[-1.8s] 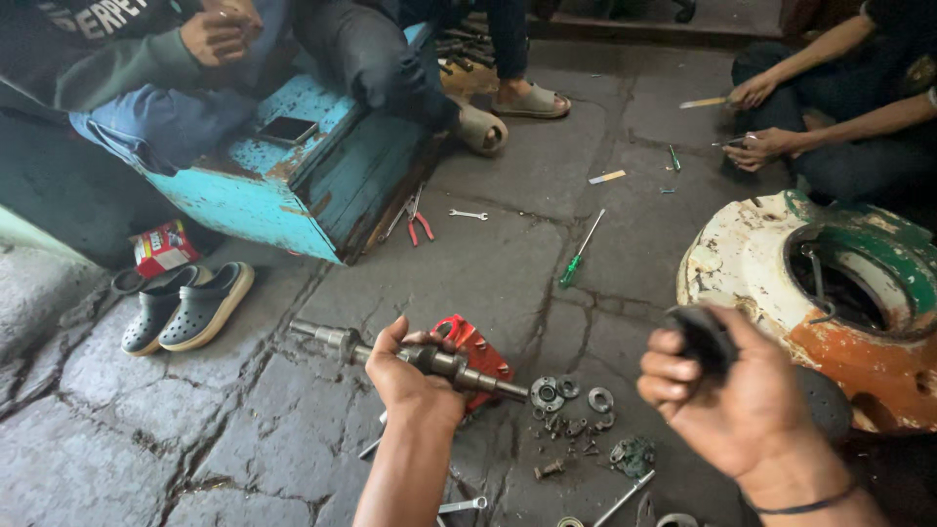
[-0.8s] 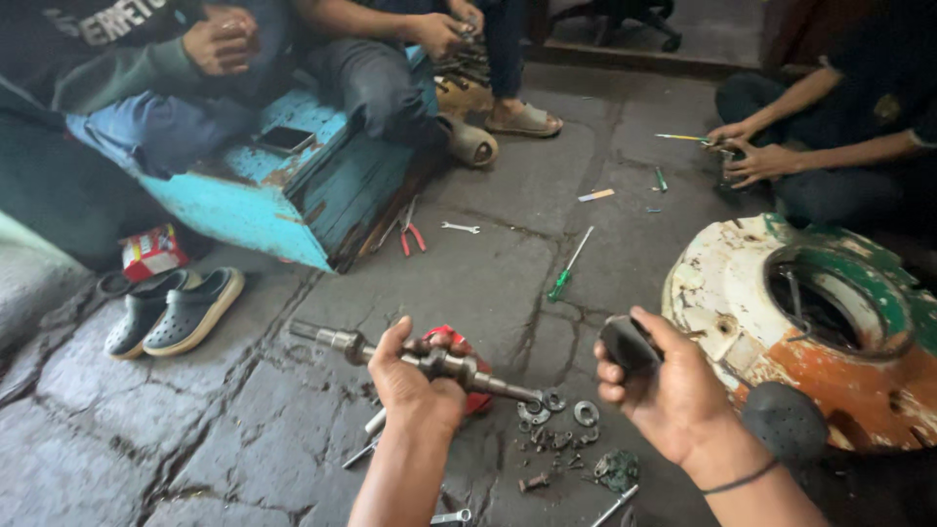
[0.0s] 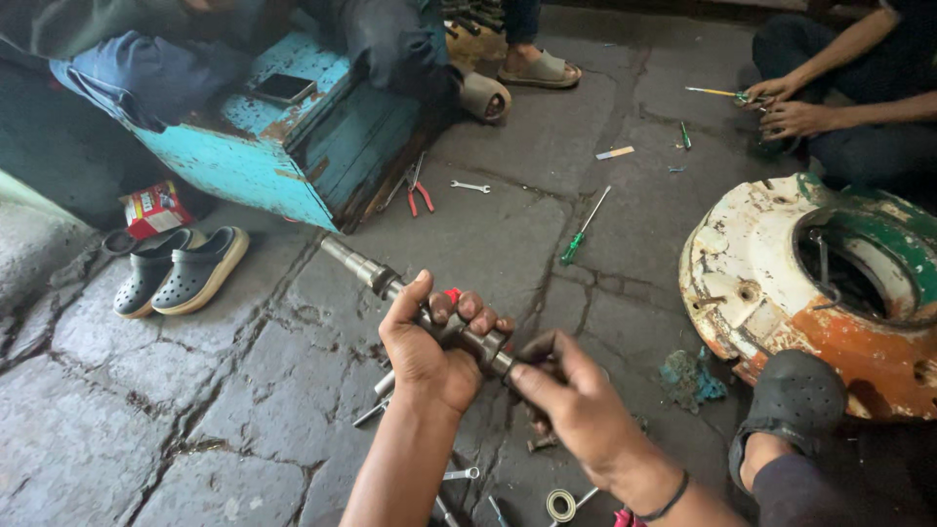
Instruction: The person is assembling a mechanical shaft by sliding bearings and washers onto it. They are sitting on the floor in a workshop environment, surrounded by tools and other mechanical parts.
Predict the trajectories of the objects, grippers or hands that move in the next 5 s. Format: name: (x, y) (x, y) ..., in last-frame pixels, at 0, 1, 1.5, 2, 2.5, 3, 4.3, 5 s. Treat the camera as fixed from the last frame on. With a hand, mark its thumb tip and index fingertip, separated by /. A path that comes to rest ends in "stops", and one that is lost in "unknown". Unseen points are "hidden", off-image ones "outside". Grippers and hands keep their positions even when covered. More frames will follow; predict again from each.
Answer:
black piece of sandpaper: (545, 378) (536, 393) (553, 391) (555, 398) (555, 399) (560, 387) (549, 398) (577, 399)
left hand: (421, 278)/(432, 321) (419, 274)/(430, 319) (419, 276)/(433, 319) (419, 277)/(437, 320) (421, 282)/(437, 325) (418, 275)/(435, 322) (403, 270)/(425, 322) (403, 272)/(428, 323)
right hand: (521, 369)/(525, 365) (523, 370)/(527, 374) (551, 358)/(543, 365) (548, 376)/(546, 377) (547, 374)/(548, 377) (548, 369)/(562, 368) (529, 371)/(539, 380) (573, 358)/(563, 383)

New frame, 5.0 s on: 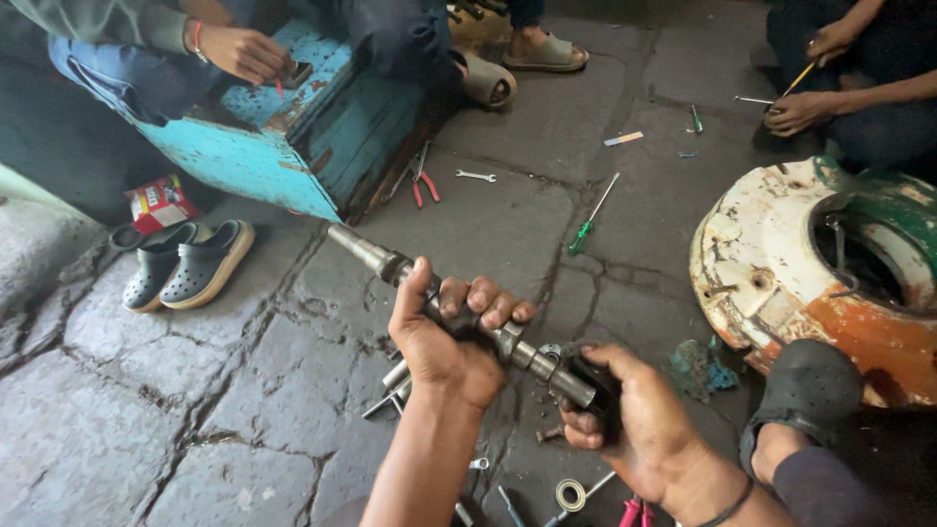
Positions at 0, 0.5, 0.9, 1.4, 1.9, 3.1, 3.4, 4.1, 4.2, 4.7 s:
steel crankshaft: (457, 315) (466, 319) (474, 317) (462, 310) (461, 311) (448, 314) (448, 312) (435, 312) (434, 311) (422, 310)
black piece of sandpaper: (596, 389) (591, 382) (590, 397) (598, 381) (591, 380) (568, 377) (572, 370) (599, 387) (586, 384) (567, 371)
left hand: (416, 262)/(444, 314) (438, 273)/(465, 321) (441, 265)/(462, 315) (443, 265)/(462, 310) (437, 264)/(454, 308) (434, 270)/(450, 300) (437, 270)/(460, 296) (419, 265)/(433, 294) stops
right hand: (592, 348)/(581, 373) (572, 381)/(576, 372) (577, 371)/(575, 369) (577, 378)/(595, 363) (568, 373)/(582, 361) (546, 383)/(561, 361) (541, 371)/(553, 354) (596, 349)/(576, 366) (573, 345)/(568, 369) (533, 375)/(543, 359)

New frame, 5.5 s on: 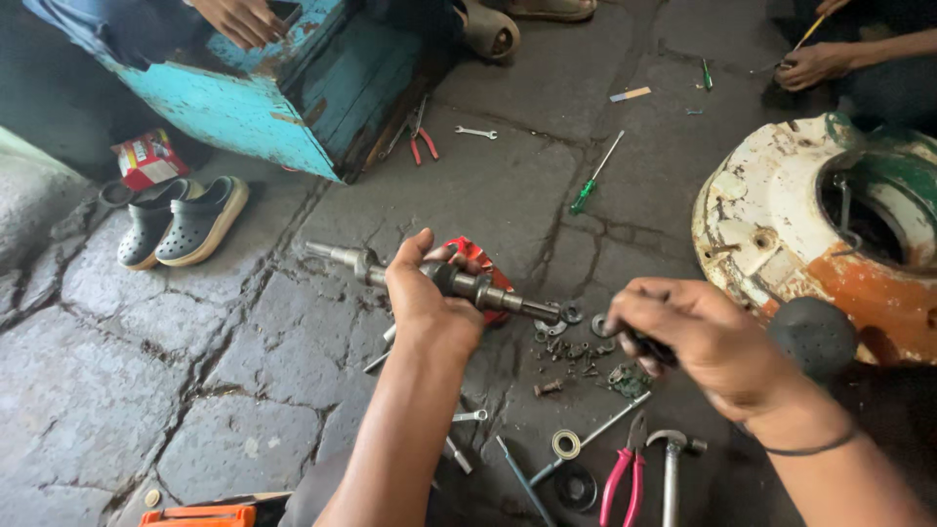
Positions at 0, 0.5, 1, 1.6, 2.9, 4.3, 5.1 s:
steel crankshaft: (432, 278) (442, 271) (463, 263) (477, 289) (464, 294) stops
black piece of sandpaper: (649, 343) (616, 288) (567, 327) (571, 363) (578, 359) (565, 358) (595, 381)
left hand: (426, 239)/(440, 258) (416, 227)/(451, 256) (453, 215)/(461, 260) (436, 214)/(467, 248) (459, 235)/(458, 250) (450, 242)/(455, 258) (450, 240)/(451, 254)
right hand: (617, 309)/(609, 333) (605, 309)/(593, 272) (574, 303)/(542, 296) (564, 361)/(564, 328) (552, 352)/(576, 336) (540, 352)/(565, 331) (583, 354)/(581, 346)

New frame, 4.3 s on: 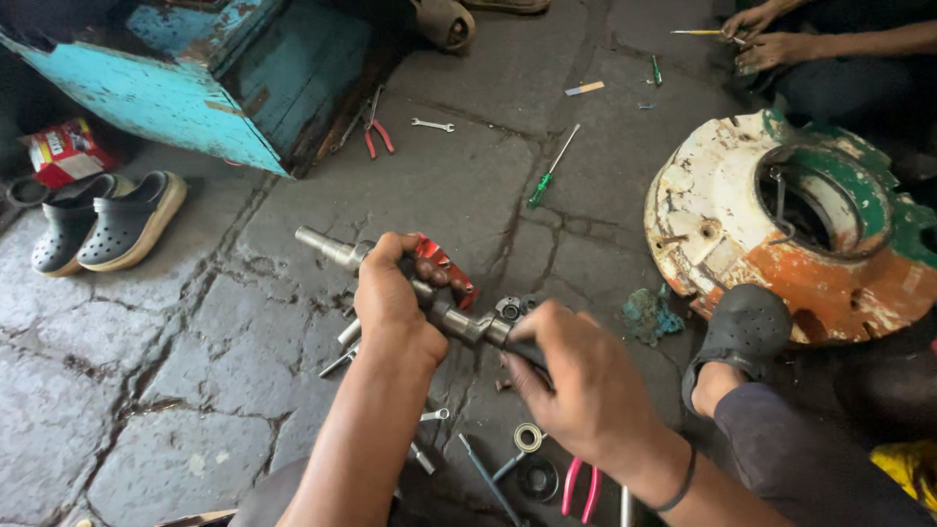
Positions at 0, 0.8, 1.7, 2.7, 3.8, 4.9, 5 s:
steel crankshaft: (422, 296) (419, 294) (416, 292) (426, 294) (405, 292) (395, 284) (395, 282)
black piece of sandpaper: (527, 351) (557, 373) (551, 362) (550, 350) (518, 347) (580, 317) (580, 314)
left hand: (408, 237)/(414, 254) (408, 236)/(410, 250) (405, 236)/(407, 249) (408, 238)/(412, 256) (394, 232)/(395, 250) (363, 225)/(364, 237) (362, 225)/(362, 236)
right hand: (502, 346)/(526, 324) (545, 346)/(542, 339) (534, 332)/(534, 335) (530, 354)/(550, 336) (518, 345)/(537, 335) (624, 265)/(576, 301) (633, 261)/(576, 290)

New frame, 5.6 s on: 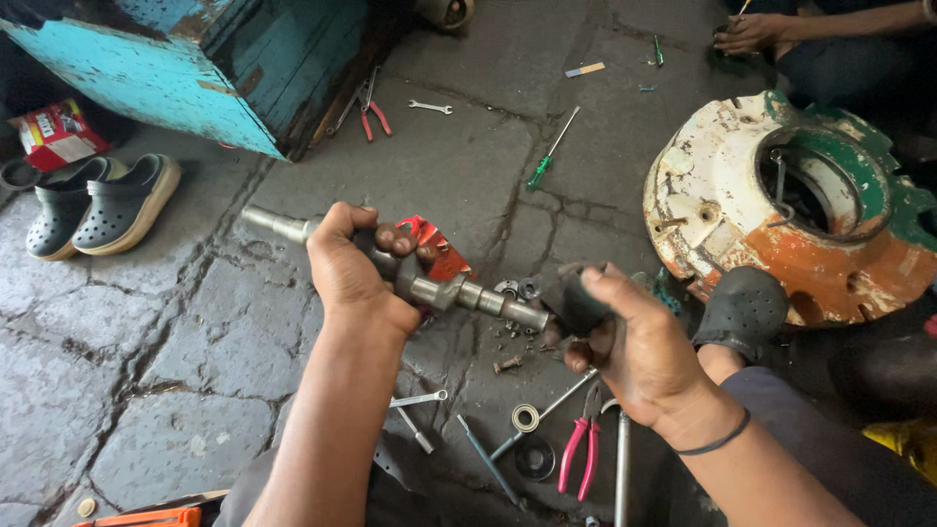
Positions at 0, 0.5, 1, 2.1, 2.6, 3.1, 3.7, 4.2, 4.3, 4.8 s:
steel crankshaft: (395, 268) (402, 275) (410, 276) (428, 287) (452, 278) (438, 290) (369, 259) (398, 252) stops
black piece of sandpaper: (580, 299) (537, 344) (525, 368) hidden hidden hidden (612, 304) (610, 313) (611, 308) (615, 305)
left hand: (367, 209)/(369, 221) (378, 214)/(379, 228) (431, 231)/(425, 247) (449, 237)/(438, 247) (481, 244)/(472, 252) (447, 232)/(441, 241) (333, 199)/(341, 211) (368, 193)/(374, 204) (372, 193)/(376, 206) (383, 203)/(384, 210)
right hand: (598, 276)/(568, 282) (544, 296)/(504, 328) (492, 391)/(520, 397) (464, 411)/(483, 422) (453, 407)/(502, 416) (479, 450)/(470, 460) (577, 320)/(570, 301) (615, 285)/(578, 274) (621, 278)/(579, 275) (609, 306)/(582, 270)

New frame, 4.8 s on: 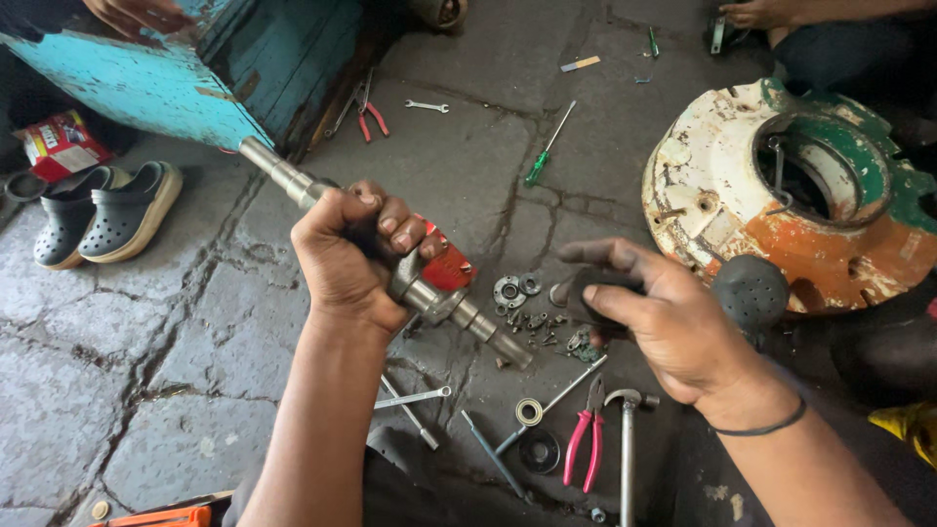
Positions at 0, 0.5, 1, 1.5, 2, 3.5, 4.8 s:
steel crankshaft: (387, 253) (393, 269) (401, 279) (400, 273) (415, 276) (427, 269) (430, 276)
black piece of sandpaper: (597, 294) (594, 291) (630, 266) (601, 277) (598, 278) (553, 323) (563, 343)
left hand: (363, 201)/(364, 209) (380, 214)/(383, 218) (379, 222)/(384, 242) (369, 217)/(374, 230) (421, 238)/(416, 241) (426, 213)/(418, 228) (427, 220)/(418, 232)
right hand: (591, 295)/(565, 261) (599, 291)/(584, 277) (635, 259)/(621, 238) (610, 275)/(606, 268) (611, 273)/(596, 265) (554, 345)/(543, 310) (531, 341)/(525, 322)

